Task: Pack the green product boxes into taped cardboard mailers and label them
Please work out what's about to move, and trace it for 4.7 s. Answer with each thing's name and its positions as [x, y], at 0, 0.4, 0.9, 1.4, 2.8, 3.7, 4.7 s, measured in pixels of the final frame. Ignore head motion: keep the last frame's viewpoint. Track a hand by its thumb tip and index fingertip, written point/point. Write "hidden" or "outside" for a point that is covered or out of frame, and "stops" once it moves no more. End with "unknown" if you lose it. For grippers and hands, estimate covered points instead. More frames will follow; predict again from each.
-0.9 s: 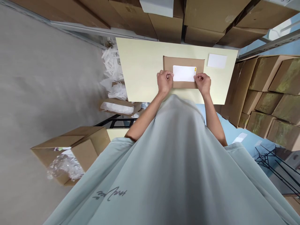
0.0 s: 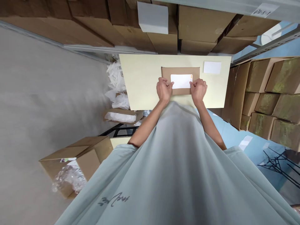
white adhesive label: [181, 81] [182, 78] [182, 79] [186, 81] [201, 91] hidden outside
taped brown cardboard mailer: [180, 81] [180, 81] [180, 81] [180, 81] [193, 97] [215, 114] outside
left hand: [172, 80]/[169, 81] [187, 87]/[187, 77] [184, 87]/[184, 77] [183, 92]/[182, 81] [178, 95]/[174, 86] [197, 107]/[193, 106] outside
right hand: [190, 79]/[191, 83] [180, 86]/[181, 76] [184, 84]/[185, 74] [186, 87]/[184, 78] [208, 96]/[206, 92] [221, 109]/[219, 110] outside

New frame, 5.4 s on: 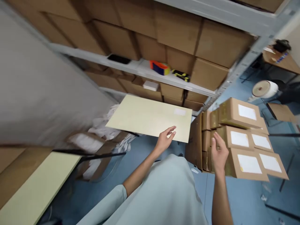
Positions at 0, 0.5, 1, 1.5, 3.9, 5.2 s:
green and pink product box: hidden hidden hidden hidden outside [56, 160]
left hand: [176, 132]/[177, 128] [22, 175]/[37, 188] outside outside outside [39, 172]/[49, 168]
right hand: [213, 139]/[211, 136] [77, 153]/[94, 157] outside unknown

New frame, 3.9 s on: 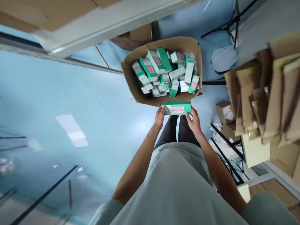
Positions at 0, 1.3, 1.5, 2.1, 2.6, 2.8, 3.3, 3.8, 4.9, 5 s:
green and pink product box: [177, 108] outside outside outside outside outside outside outside outside outside
left hand: [166, 105]/[167, 107] [269, 218]/[263, 211] [269, 221]/[265, 214] [263, 222]/[259, 219] outside outside outside outside outside outside
right hand: [186, 113]/[187, 107] outside outside outside outside outside outside outside outside outside

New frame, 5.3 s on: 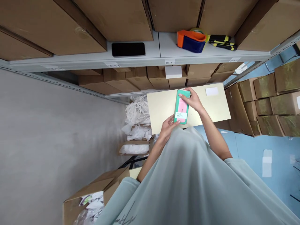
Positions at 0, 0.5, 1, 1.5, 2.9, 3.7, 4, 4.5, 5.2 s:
green and pink product box: [182, 107] [183, 106] [182, 104] [181, 106] [177, 108] [174, 108] [168, 107] [161, 102] [153, 100]
left hand: [181, 121]/[177, 114] [175, 119]/[178, 115] [177, 114]/[176, 109] [176, 116]/[178, 116] [167, 108]/[169, 106] [167, 102]/[164, 98] [154, 113]/[152, 113] [154, 110]/[152, 111] [135, 136]/[138, 136]
right hand: [178, 95]/[182, 92] [191, 88]/[188, 88] [183, 87]/[186, 88] [188, 87]/[184, 88] [174, 114]/[174, 103] [176, 108]/[174, 113] [168, 99]/[171, 99] [151, 94]/[153, 92] [148, 115]/[149, 112]

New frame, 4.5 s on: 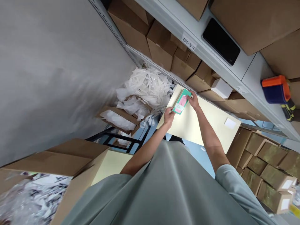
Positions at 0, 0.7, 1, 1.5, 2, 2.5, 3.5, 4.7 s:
foldable cardboard mailer with old tape: hidden outside outside outside outside outside [161, 155] [213, 130]
left hand: [177, 111]/[173, 108] [152, 135]/[154, 134] [136, 176]/[139, 172] outside outside outside [144, 213]/[140, 190] [203, 128]/[204, 127]
right hand: [185, 94]/[187, 91] [179, 121]/[179, 116] [162, 144]/[160, 137] outside outside outside [215, 178]/[213, 159] [229, 147]/[227, 142]

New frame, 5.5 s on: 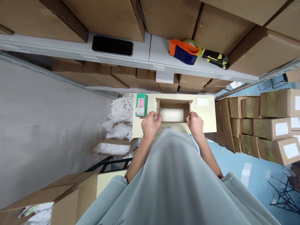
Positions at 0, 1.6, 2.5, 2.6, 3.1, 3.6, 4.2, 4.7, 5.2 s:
orange and blue tape dispenser: [184, 51] [184, 51] [184, 51] [184, 51] [184, 51] [184, 51] [180, 51] [176, 90] [171, 105]
left hand: [159, 117]/[158, 117] [164, 109]/[161, 104] [162, 108]/[165, 110] [162, 112]/[165, 113] [163, 112]/[163, 111] [163, 110]/[161, 103] [181, 63]/[185, 54] [170, 107]/[169, 104] [160, 118]/[159, 113]
right hand: [189, 116]/[188, 117] [184, 104]/[185, 102] [186, 106]/[183, 107] [186, 110]/[184, 110] [186, 112]/[184, 111] [183, 109]/[185, 104] [184, 60]/[185, 51] [171, 100]/[172, 93] [162, 117]/[164, 112]

